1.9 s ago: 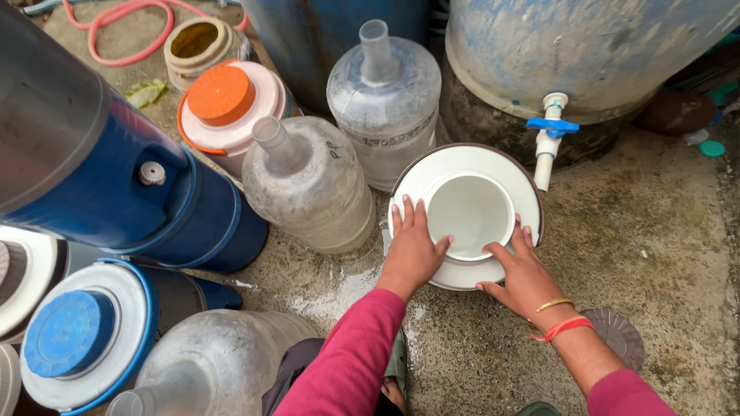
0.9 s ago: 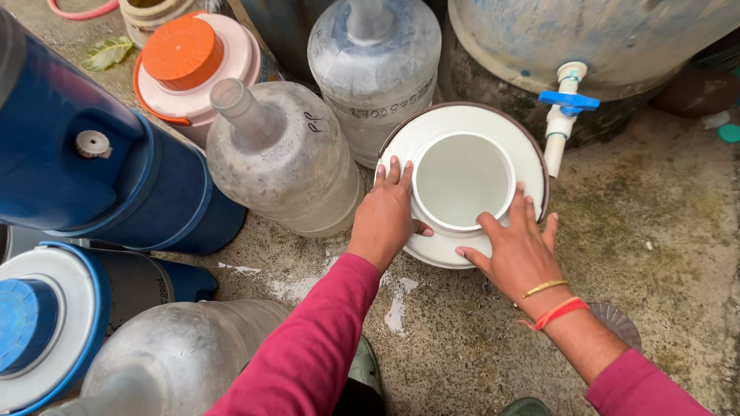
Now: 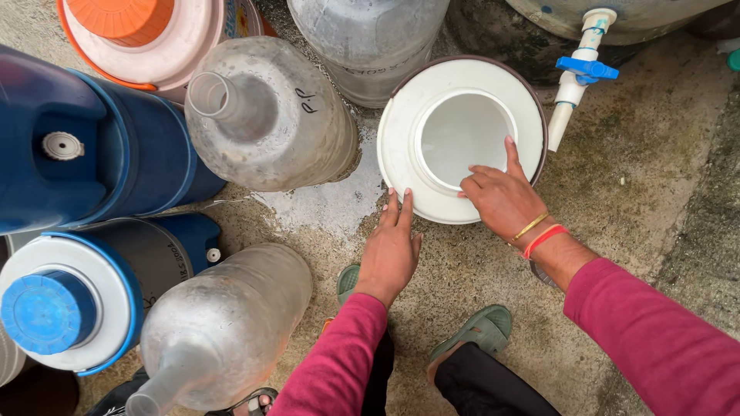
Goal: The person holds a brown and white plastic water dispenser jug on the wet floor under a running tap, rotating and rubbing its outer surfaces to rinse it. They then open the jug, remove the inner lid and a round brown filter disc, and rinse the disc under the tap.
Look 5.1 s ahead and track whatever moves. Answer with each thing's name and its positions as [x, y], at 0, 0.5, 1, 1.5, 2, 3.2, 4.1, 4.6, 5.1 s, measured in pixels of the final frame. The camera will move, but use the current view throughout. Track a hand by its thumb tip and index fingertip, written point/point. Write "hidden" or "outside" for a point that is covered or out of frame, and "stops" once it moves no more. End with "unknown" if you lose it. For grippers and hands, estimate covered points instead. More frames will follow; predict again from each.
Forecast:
brown and white water dispenser jug: [461, 141] [460, 228] [544, 333] [671, 360] [532, 348] [382, 295] [370, 291] [415, 288] [560, 302]
left hand: [419, 238]/[406, 187] [402, 269]/[371, 242] [416, 290]/[410, 267] [480, 291]/[464, 264] [344, 315]/[359, 319] [310, 377]/[308, 391] [386, 354]/[345, 371] [345, 350]/[318, 346] [373, 298]/[367, 287]
right hand: [467, 193]/[472, 193] [478, 267]/[482, 271] [499, 372]/[502, 371] [575, 382]/[579, 368] [586, 393]/[582, 375] [461, 188]/[450, 198] [493, 167]/[462, 182] [535, 192]/[504, 198] [668, 333]/[628, 297]

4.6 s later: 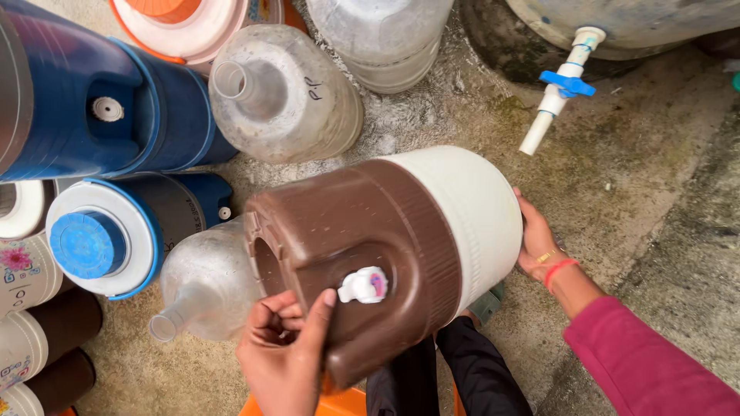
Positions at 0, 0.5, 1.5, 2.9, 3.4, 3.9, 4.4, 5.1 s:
brown and white water dispenser jug: [384, 257] [511, 285] outside [652, 175] stops
round brown lid with white underside: [547, 248] [547, 248] [547, 248] [535, 255] [472, 220] [497, 186] [508, 173] [487, 179]
left hand: [325, 301]/[304, 296] [361, 266]/[358, 256] [477, 269]/[476, 247] [491, 251]/[477, 243] [467, 196]/[462, 197] [475, 155]/[475, 162] [486, 146]/[487, 153] [472, 160]/[452, 144]
right hand: [516, 188]/[489, 190] [608, 323]/[585, 291] [629, 253]/[682, 235] [541, 250]/[560, 226] [572, 105]/[590, 118] [552, 56]/[605, 58] [568, 73]/[584, 60] [502, 154]/[501, 146]

